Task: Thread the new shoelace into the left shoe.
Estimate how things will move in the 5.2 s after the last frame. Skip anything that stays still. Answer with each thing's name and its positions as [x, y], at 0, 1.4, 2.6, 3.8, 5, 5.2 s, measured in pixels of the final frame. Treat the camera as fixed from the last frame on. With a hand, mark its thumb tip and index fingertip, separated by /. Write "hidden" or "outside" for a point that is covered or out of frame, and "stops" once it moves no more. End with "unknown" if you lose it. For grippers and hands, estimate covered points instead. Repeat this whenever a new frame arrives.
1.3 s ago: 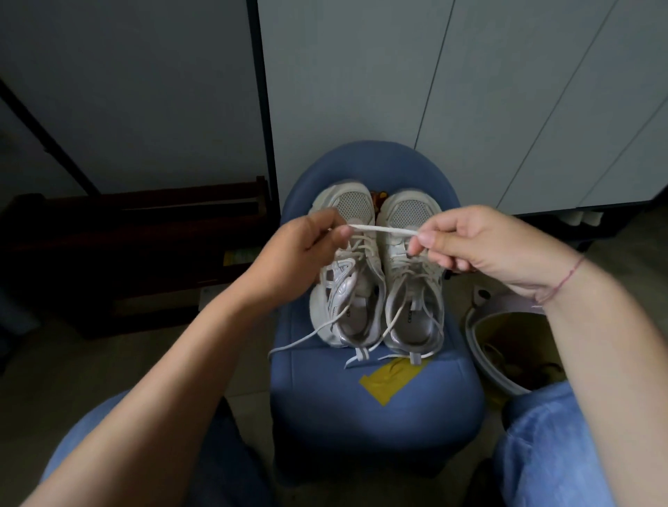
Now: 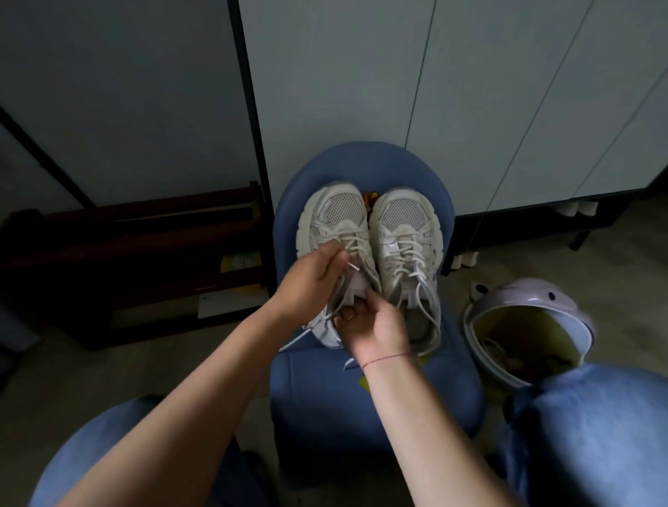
left hand: [345, 253]/[349, 266] [341, 249]/[346, 251] [339, 255]/[342, 244] [338, 260]/[334, 261] [342, 256]/[341, 255] [343, 251]/[335, 247]
right hand: [356, 287]/[349, 279] [372, 268]/[352, 268] stops

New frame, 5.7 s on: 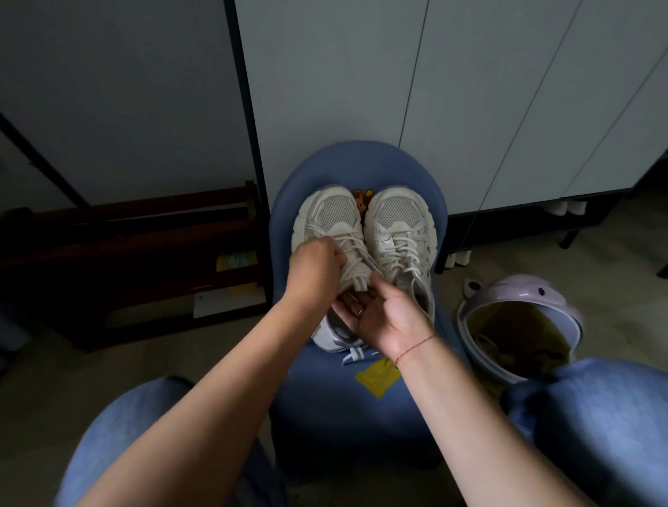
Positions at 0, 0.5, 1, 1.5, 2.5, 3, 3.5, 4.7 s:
left hand: [338, 250]/[333, 259] [341, 271]/[351, 298] [330, 251]/[365, 256] [330, 252]/[357, 256] [329, 253]/[359, 257] [329, 253]/[362, 260] [326, 253]/[360, 261] [277, 260]/[295, 262]
right hand: [365, 269]/[344, 271] [393, 257]/[388, 268] [354, 257]/[352, 250] [412, 221]/[411, 224] [386, 234]/[384, 228] [389, 230]/[401, 240] [423, 213]/[433, 226] [388, 232]/[383, 238]

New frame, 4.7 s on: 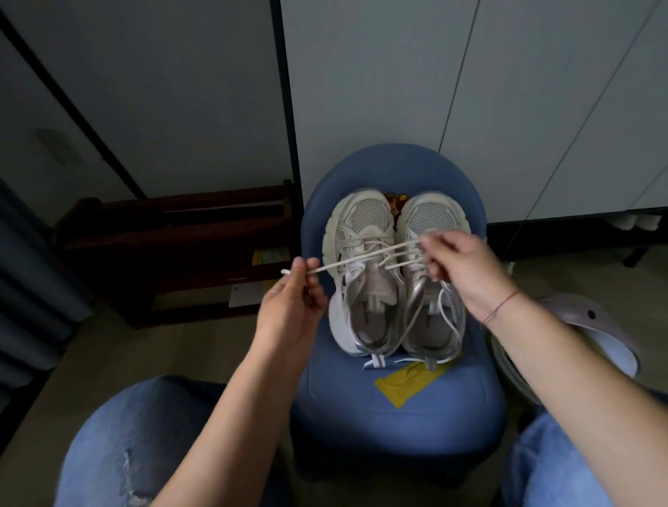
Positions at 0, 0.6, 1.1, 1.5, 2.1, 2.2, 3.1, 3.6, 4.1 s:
white shoelace: [367, 256] [381, 270] [391, 262] [384, 259] [374, 252] [373, 252] [372, 250] [371, 250] [380, 257]
left hand: [303, 260]/[320, 263] [363, 274]/[367, 269] [381, 266]/[387, 287] [359, 267]/[384, 280] [356, 272]/[390, 283] [354, 273]/[388, 284] [350, 274]/[387, 281] [382, 280]/[395, 282] [350, 276]/[376, 295]
right hand: [418, 240]/[411, 246] [376, 278]/[373, 272] [397, 276]/[395, 271] [396, 262]/[400, 264] [387, 255]/[385, 257] [381, 257]/[379, 258] [381, 256]/[380, 256] [384, 252]/[384, 254] [386, 267]/[365, 282]

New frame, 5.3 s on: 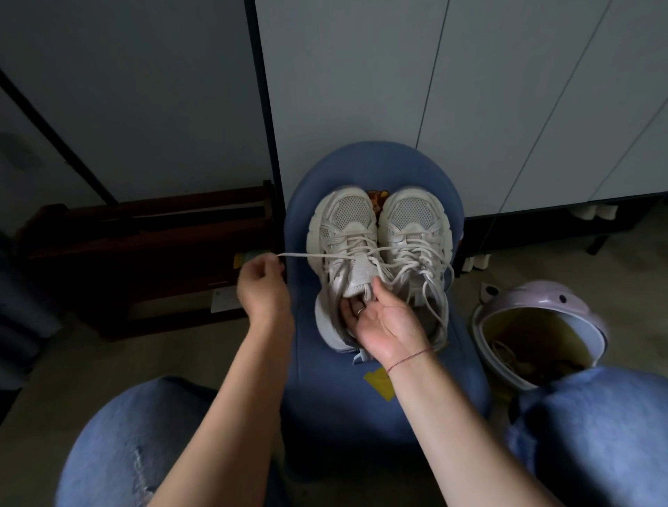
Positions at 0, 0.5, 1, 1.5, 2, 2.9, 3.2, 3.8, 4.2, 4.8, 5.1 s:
white shoelace: [344, 255] [361, 251] [363, 252] [341, 255] [346, 254] [360, 245] [364, 231] [370, 231] [364, 230] [356, 244] [354, 244]
left hand: [269, 258]/[274, 256] [338, 253]/[338, 258] [348, 257]/[341, 251] [261, 248]/[266, 255] [286, 257]/[297, 270] [343, 242]/[349, 261] [326, 234]/[334, 253] [340, 235]/[350, 254] [332, 227]/[343, 237] [329, 259]/[329, 256] [329, 261]/[325, 255]
right hand: [369, 274]/[356, 270] [368, 273]/[354, 273] [367, 273]/[352, 272] [368, 274]/[356, 273] [367, 274]/[356, 275] [367, 246]/[365, 247] [393, 225]/[385, 218] [404, 209]/[403, 211] [387, 223]/[386, 217] [342, 269]/[338, 272] [340, 271]/[335, 268]

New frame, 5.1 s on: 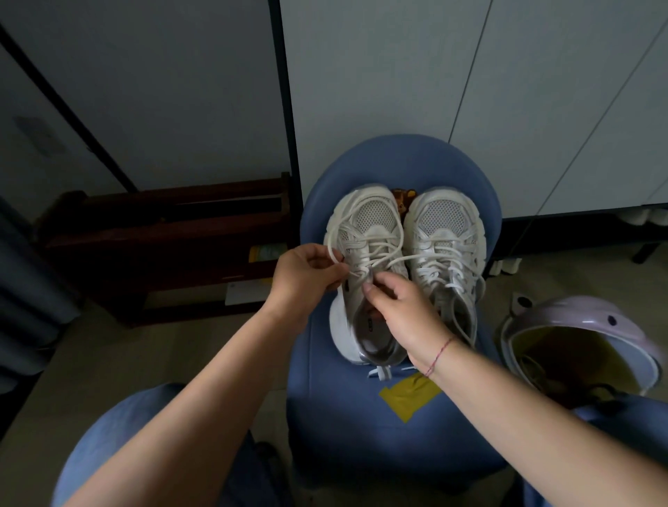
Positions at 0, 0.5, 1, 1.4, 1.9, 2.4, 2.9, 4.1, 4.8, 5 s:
white shoelace: [376, 251] [377, 249] [377, 250] [376, 255] [371, 262] [364, 275] [366, 267] [386, 263] [415, 251] [415, 252]
left hand: [347, 268]/[342, 261] [357, 267]/[348, 262] [365, 268]/[355, 261] [378, 284]/[359, 281] [355, 273]/[358, 283] [356, 271]/[359, 282] [356, 272]/[359, 277] [379, 281]/[364, 276] [439, 279]/[452, 284] [447, 289]/[454, 300]
right hand: [359, 280]/[353, 276] [359, 280]/[351, 275] [370, 276]/[364, 282] [375, 298]/[367, 303] [374, 296]/[367, 309] [357, 362]/[358, 372] [357, 316]/[353, 326] [413, 274]/[410, 273] [455, 244]/[434, 238] [459, 255]/[448, 246]

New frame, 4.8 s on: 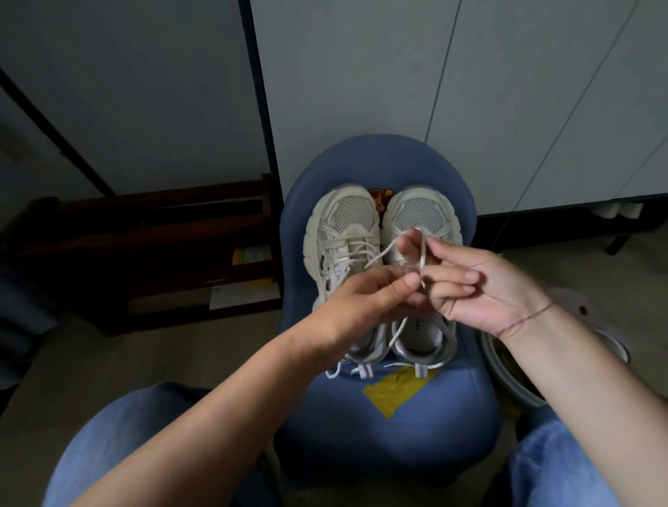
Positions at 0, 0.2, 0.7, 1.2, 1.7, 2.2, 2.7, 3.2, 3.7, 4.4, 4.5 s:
white shoelace: [388, 249] [388, 250] [389, 251] [386, 255] [383, 256] [379, 254] [377, 252] [377, 250] [377, 249] [374, 256] [370, 263]
left hand: [412, 276]/[426, 280] [420, 285]/[428, 296] [372, 261]/[391, 282] [368, 263]/[384, 284] [370, 271]/[386, 286] [358, 256]/[360, 279] [376, 278]/[376, 284] [373, 279]/[376, 279] [365, 278]/[380, 278] [363, 296]/[366, 308] [353, 327]/[355, 336]
right hand: [425, 241]/[406, 236] [429, 252]/[420, 243] [432, 236]/[413, 239] [441, 236]/[432, 235] [400, 256]/[393, 262] [401, 246]/[399, 249] [389, 255]/[390, 262] [379, 257]/[384, 265] [385, 259]/[388, 267] [379, 285]/[381, 260] [380, 286]/[383, 266]

